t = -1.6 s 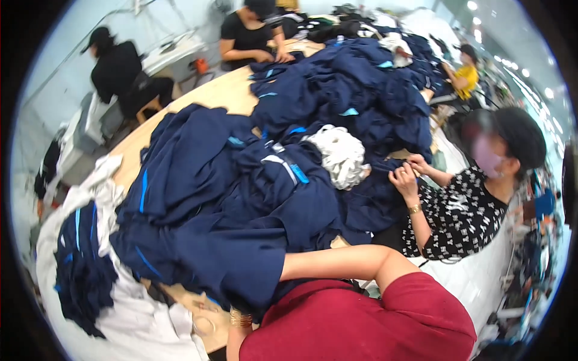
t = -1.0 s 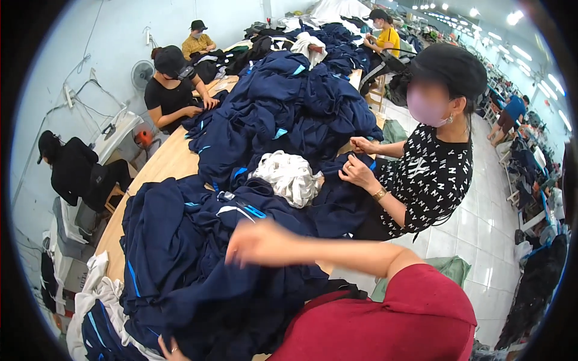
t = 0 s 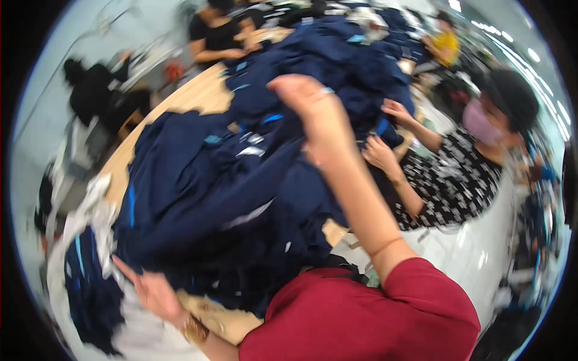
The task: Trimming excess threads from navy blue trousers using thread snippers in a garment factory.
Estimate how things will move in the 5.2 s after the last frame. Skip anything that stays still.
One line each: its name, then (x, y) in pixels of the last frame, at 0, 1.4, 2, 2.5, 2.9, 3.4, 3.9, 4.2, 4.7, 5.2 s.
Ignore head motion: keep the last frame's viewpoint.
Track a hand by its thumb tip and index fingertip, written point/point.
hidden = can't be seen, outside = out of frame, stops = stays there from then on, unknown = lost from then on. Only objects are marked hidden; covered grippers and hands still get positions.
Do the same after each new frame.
navy blue trousers: (226, 212) (205, 227) (123, 163) (193, 213) (201, 220) (196, 225) (192, 220) (191, 218) (192, 221) (190, 222)
blue-handled thread snippers: (276, 162) (276, 162) (276, 162) (276, 162) (276, 162) (294, 158) (285, 179) (264, 223) (256, 223) (269, 238)
left hand: (139, 274)/(120, 254) (90, 257)/(92, 236) (65, 261)/(63, 235) (182, 299)/(181, 284) (195, 301)/(195, 290) (234, 271)/(235, 257) (241, 256)/(229, 242) (237, 260)/(225, 246) (238, 270)/(227, 256) (250, 261)/(245, 253)
right hand: (282, 89)/(278, 82) (249, 121)/(234, 117) (204, 111)/(172, 101) (274, 243)/(254, 231) (275, 178)/(269, 168) (281, 153)/(282, 147) (276, 165)/(270, 169) (246, 242)/(237, 233) (249, 245)/(254, 247) (257, 253)/(261, 253)

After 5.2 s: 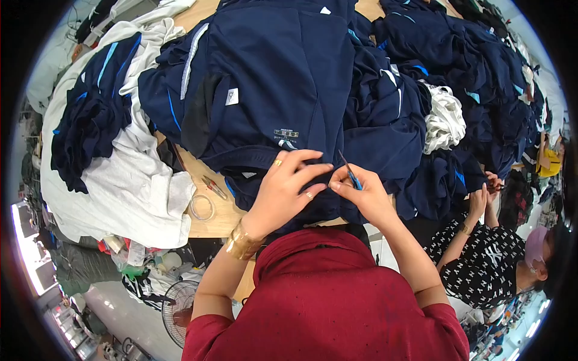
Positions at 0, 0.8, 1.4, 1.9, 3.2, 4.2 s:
blue-handled thread snippers: (351, 174) (343, 175) (343, 175) (338, 173) (393, 168) (385, 190)
left hand: (319, 185)/(321, 172) (327, 159)/(319, 158) (327, 157)/(321, 157) (278, 224)/(274, 220) (302, 160)/(316, 150) (303, 166)/(313, 152)
right hand: (333, 183)/(335, 184) (337, 179)/(348, 173) (336, 178)/(346, 171) (329, 179)/(333, 161) (349, 164)/(364, 145) (343, 188)/(346, 163)

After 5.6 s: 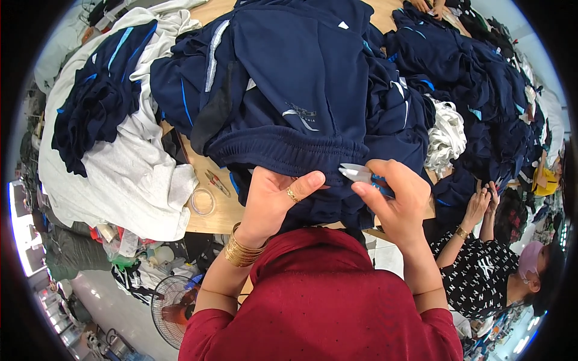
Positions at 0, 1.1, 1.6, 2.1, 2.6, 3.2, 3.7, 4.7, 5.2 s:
blue-handled thread snippers: (368, 178) (366, 171) (364, 169) (367, 165) (367, 165) (386, 146) (369, 143) (400, 139) (370, 183)
left hand: (319, 175)/(322, 156) (303, 172)/(315, 145) (302, 174)/(315, 147) (305, 170)/(319, 148) (304, 172)/(316, 147) (303, 167)/(314, 151) (312, 169)/(312, 149) (312, 166)/(313, 138) (310, 165)/(319, 144)
right hand: (349, 184)/(369, 172) (348, 180)/(368, 164) (351, 175)/(371, 164) (352, 173)/(372, 158) (350, 173)/(370, 158) (350, 157)/(353, 154) (335, 154)/(344, 151) (362, 142)/(366, 135) (348, 192)/(369, 178)

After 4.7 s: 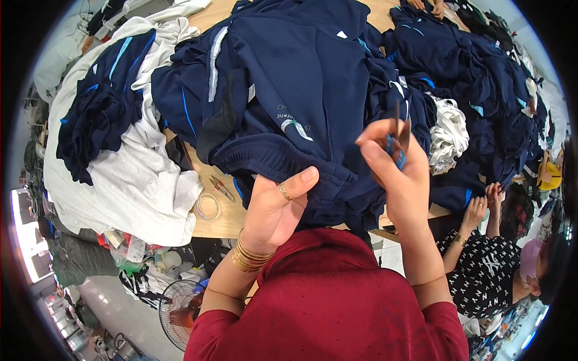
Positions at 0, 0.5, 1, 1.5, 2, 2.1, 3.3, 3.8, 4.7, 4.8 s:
blue-handled thread snippers: (397, 143) (369, 187) (369, 186) (364, 185) (364, 184) (364, 184) (363, 180) (371, 168) (380, 205) (388, 238)
left hand: (310, 172)/(312, 144) (308, 172)/(316, 150) (307, 172)/(316, 154) (311, 171)/(310, 150) (313, 172)/(309, 149) (313, 172)/(309, 149) (312, 178)/(309, 147) (308, 168)/(313, 152) (298, 170)/(315, 153) (295, 166)/(311, 153)
right hand: (359, 147)/(364, 139) (347, 196)/(367, 182) (348, 192)/(368, 179) (347, 190)/(368, 179) unknown

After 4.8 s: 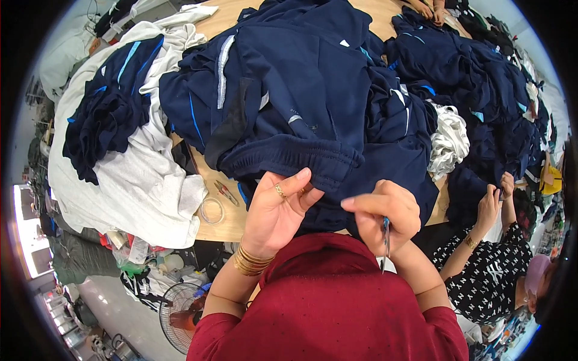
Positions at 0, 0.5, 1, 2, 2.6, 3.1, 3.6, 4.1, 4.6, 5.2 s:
navy blue trousers: (300, 99) (299, 99) (298, 98) (299, 99) (297, 98) (295, 100) (265, 88) (260, 93) (267, 99) (293, 95)
blue-handled thread snippers: (386, 238) (381, 221) (362, 187) (363, 185) (369, 183) (363, 181) (355, 175) hidden hidden (370, 242)
left hand: (296, 169)/(311, 157) (303, 176)/(311, 146) (318, 184)/(310, 144) (316, 181)/(316, 151) (323, 184)/(317, 148) (323, 189)/(313, 152) (321, 187)/(309, 142) (340, 170)/(330, 137) (328, 163)/(323, 146) (303, 175)/(311, 155)
right hand: (358, 206)/(349, 192) (350, 199)/(355, 183) (342, 196)/(361, 182) (346, 191)/(366, 180) (352, 190)/(371, 177) (347, 189)/(367, 176) (343, 186)/(360, 167) (359, 158)/(358, 144) (368, 164)/(367, 164) (356, 214)/(338, 199)

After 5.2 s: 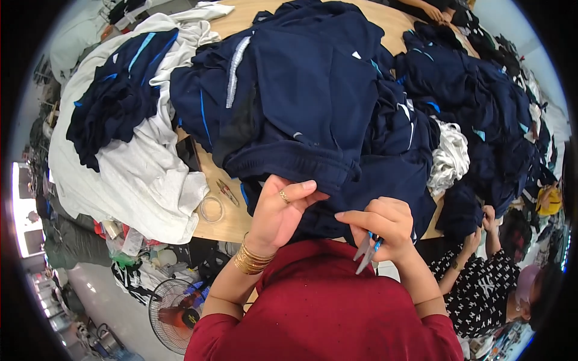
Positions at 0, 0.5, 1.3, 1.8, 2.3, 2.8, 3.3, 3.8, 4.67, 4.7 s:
navy blue trousers: (305, 104) (306, 110) (311, 108) (311, 106) (311, 107) (306, 98) (285, 105) (290, 99) (306, 108) (306, 109)
blue-handled thread snippers: (368, 250) (368, 201) (368, 193) (362, 196) (357, 195) (367, 189) hidden hidden (398, 184) (399, 183)
left hand: (309, 181)/(318, 163) (313, 186)/(320, 164) (319, 187)/(321, 159) (315, 185)/(321, 159) (318, 185)/(320, 159) (321, 185)/(324, 159) (335, 169)/(337, 157) (322, 178)/(328, 163) (287, 173)/(322, 174) (285, 173)/(323, 174)
right hand: (357, 222)/(341, 207) (341, 213)/(361, 178) (361, 198)/(374, 185) (346, 208)/(363, 187) (343, 204)/(360, 187) (347, 198)/(364, 173) (365, 178)/(367, 180) (362, 190)/(363, 185) (370, 177)/(371, 160) (373, 174)/(374, 153)

